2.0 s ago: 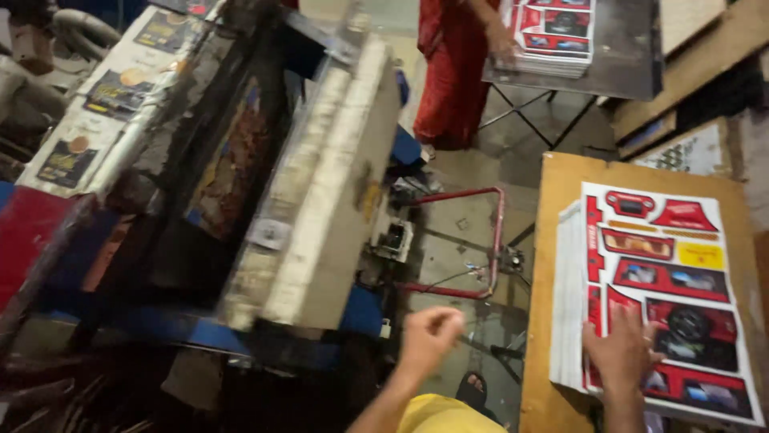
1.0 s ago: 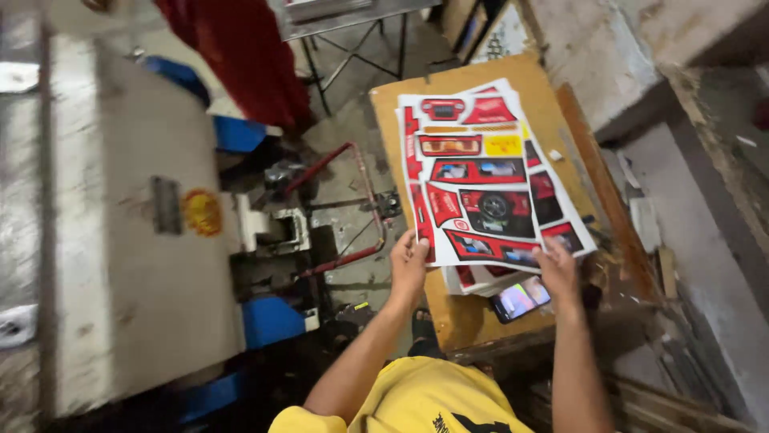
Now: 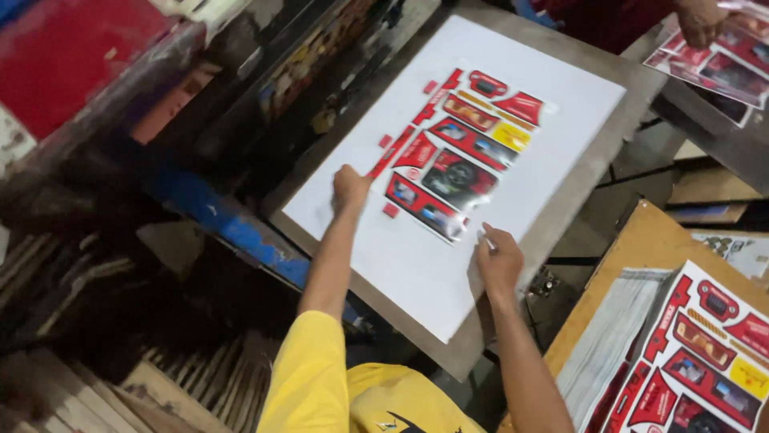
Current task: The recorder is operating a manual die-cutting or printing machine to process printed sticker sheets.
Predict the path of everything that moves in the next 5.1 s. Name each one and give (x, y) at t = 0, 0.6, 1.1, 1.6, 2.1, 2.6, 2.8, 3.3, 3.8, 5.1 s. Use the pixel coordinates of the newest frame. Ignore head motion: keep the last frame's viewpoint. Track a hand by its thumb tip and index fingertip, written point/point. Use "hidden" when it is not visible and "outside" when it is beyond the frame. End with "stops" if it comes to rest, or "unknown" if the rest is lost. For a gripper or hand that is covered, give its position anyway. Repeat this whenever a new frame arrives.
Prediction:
red car sticker sheet: (463, 154) hidden hidden hidden (735, 66) (735, 66) (735, 66) (735, 66) (735, 66) hidden
red car sticker sheet: (697, 367) (697, 367) (687, 382) (644, 321) (498, 161) (740, 65) stops
red car sticker sheet: hidden hidden hidden (696, 390) (696, 390) (696, 390) (696, 390) (696, 390) (699, 401) (451, 143)
left hand: (374, 177)/(358, 178) (574, 398)/(572, 397) outside (651, 390)/(662, 379) (413, 184)/(410, 190) (376, 182)/(368, 188) (469, 272)/(474, 284) outside outside (379, 181)/(374, 193)
right hand: (484, 241)/(488, 228) (644, 429)/(701, 416) outside/(689, 432) outside/(659, 418) (502, 236)/(518, 221) (547, 286)/(557, 268) (629, 379)/(654, 370) (633, 422)/(658, 406) outside (567, 294)/(571, 280)

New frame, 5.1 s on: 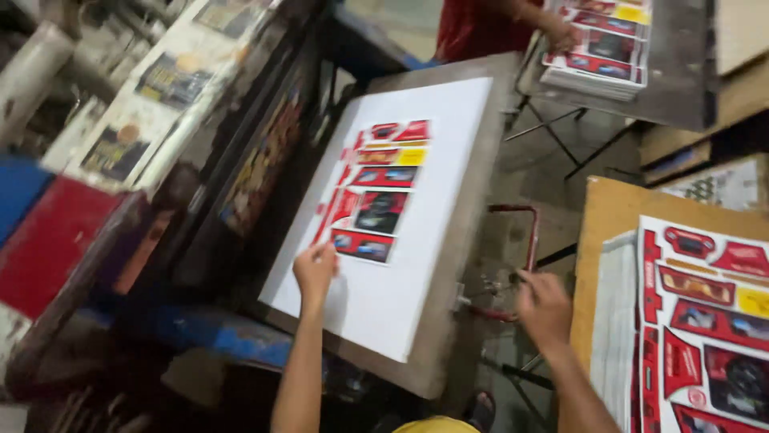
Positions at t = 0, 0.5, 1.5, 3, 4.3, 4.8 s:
red car sticker sheet: (709, 337) (709, 337) (605, 275) hidden hidden (604, 50)
red car sticker sheet: hidden hidden (737, 337) (737, 337) (448, 181) (390, 188)
left hand: (330, 244)/(331, 256) (591, 400)/(592, 400) (589, 333)/(594, 321) (594, 396)/(593, 398) (379, 242)/(381, 254) (333, 241)/(324, 246)
right hand: (523, 280)/(520, 267) (643, 378)/(674, 350) (661, 357)/(645, 352) (646, 391)/(676, 365) (485, 248)/(492, 226) (443, 267)/(447, 244)

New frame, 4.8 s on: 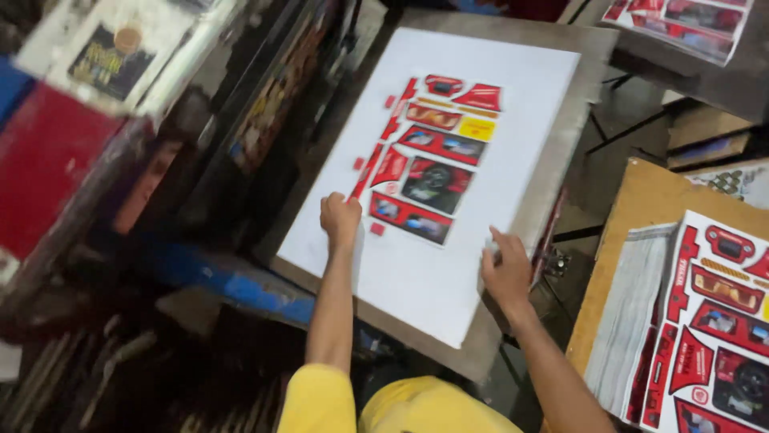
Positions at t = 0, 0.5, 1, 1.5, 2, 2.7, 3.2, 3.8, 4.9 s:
red car sticker sheet: (430, 156) hidden hidden hidden (514, 99) hidden hidden hidden hidden
red car sticker sheet: (715, 337) (715, 337) (715, 337) (738, 349) (583, 192) (392, 139) stops
red car sticker sheet: hidden hidden hidden hidden (728, 346) (728, 346) (728, 346) (718, 347) (433, 166)
left hand: (361, 206)/(349, 210) outside outside/(655, 404) (664, 419)/(637, 406) (475, 239)/(473, 235) (357, 208)/(351, 207) (636, 395)/(634, 392) (666, 410)/(647, 408) (356, 208)/(345, 215)
right hand: (484, 253)/(492, 228) outside outside outside (590, 271)/(584, 263) (522, 281)/(522, 262) outside outside (471, 224)/(474, 208)

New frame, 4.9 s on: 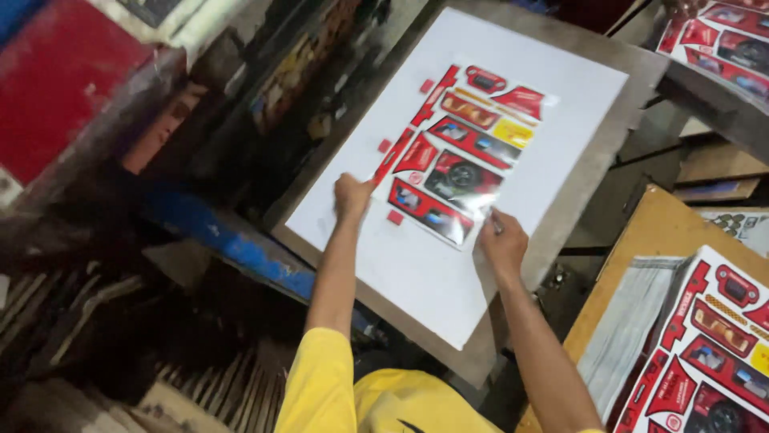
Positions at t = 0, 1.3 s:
red car sticker sheet: (709, 361) outside
left hand: (373, 184)/(360, 190) (673, 431)/outside
right hand: (493, 221)/(499, 205) outside

